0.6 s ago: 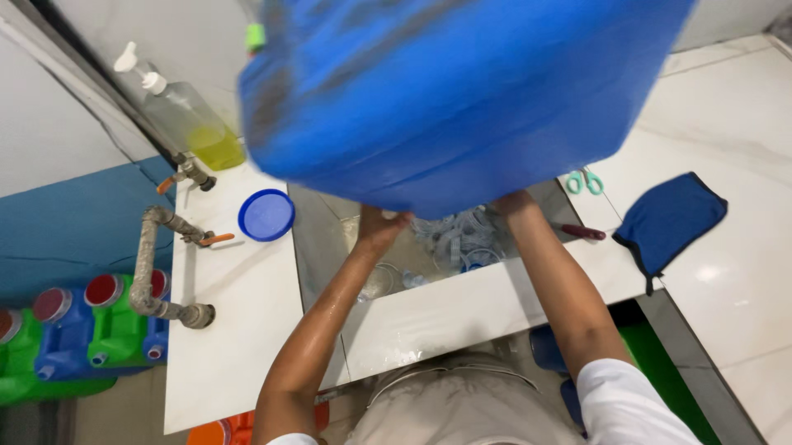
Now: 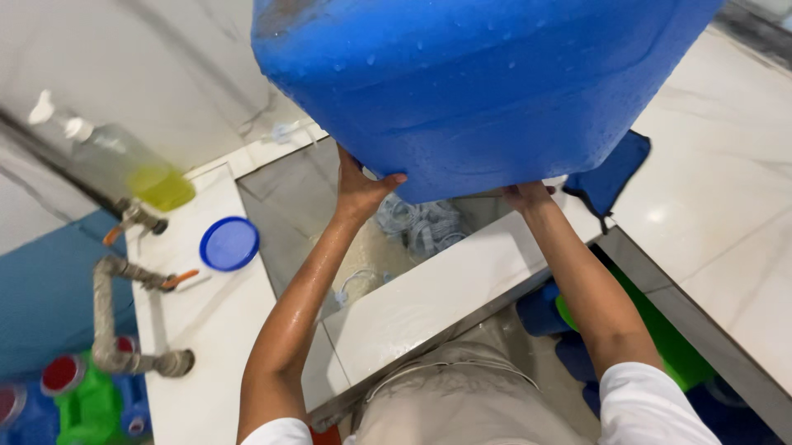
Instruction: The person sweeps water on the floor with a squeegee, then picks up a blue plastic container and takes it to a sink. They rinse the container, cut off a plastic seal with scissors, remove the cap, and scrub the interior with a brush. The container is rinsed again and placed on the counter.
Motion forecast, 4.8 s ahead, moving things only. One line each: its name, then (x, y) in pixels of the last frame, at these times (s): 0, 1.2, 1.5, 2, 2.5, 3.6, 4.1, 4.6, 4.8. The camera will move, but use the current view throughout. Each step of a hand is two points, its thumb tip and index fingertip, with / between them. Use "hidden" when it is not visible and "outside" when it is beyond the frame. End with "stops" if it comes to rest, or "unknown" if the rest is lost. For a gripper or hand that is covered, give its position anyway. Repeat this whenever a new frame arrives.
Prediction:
large blue plastic container: (476, 87) outside outside outside outside stops
round blue lid: (229, 244) hidden hidden hidden hidden (220, 233) (218, 234) (227, 187) (259, 174)
small printed plastic seal: (285, 130) (285, 130) (285, 130) (285, 130) (285, 130) (285, 130) (268, 145) (316, 206) (319, 173)
left hand: (410, 177)/(349, 122) (685, 118)/(695, 131) (719, 154)/(778, 198) (747, 177)/(746, 238) (747, 182)/(745, 242) (267, 255)/(260, 244) (261, 265)/(261, 260) (276, 235)/(274, 220) (303, 211)/(302, 199)
right hand: (508, 143)/(502, 144) outside outside outside outside (320, 191)/(312, 185) (258, 162)/(261, 147) (303, 193)/(306, 196) (317, 160)/(319, 171)

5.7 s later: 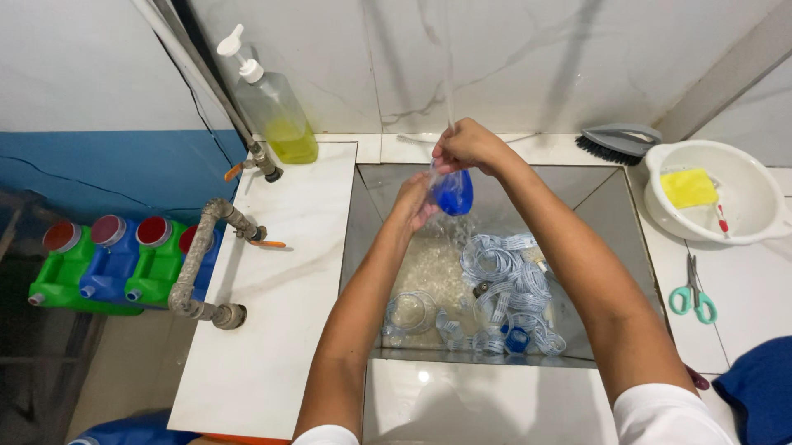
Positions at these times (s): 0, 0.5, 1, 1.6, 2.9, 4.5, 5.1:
round blue lid: (453, 192) (434, 202) (471, 259) (715, 399) outside outside outside
small printed plastic seal: (437, 167) hidden hidden hidden hidden outside outside
left hand: (438, 166)/(444, 167) (440, 187)/(442, 187) (270, 164)/(255, 163) (495, 255)/(484, 242) outside outside outside
right hand: (443, 143)/(437, 154) (450, 196)/(430, 175) (466, 253)/(472, 241) (700, 419)/(715, 399) outside unknown

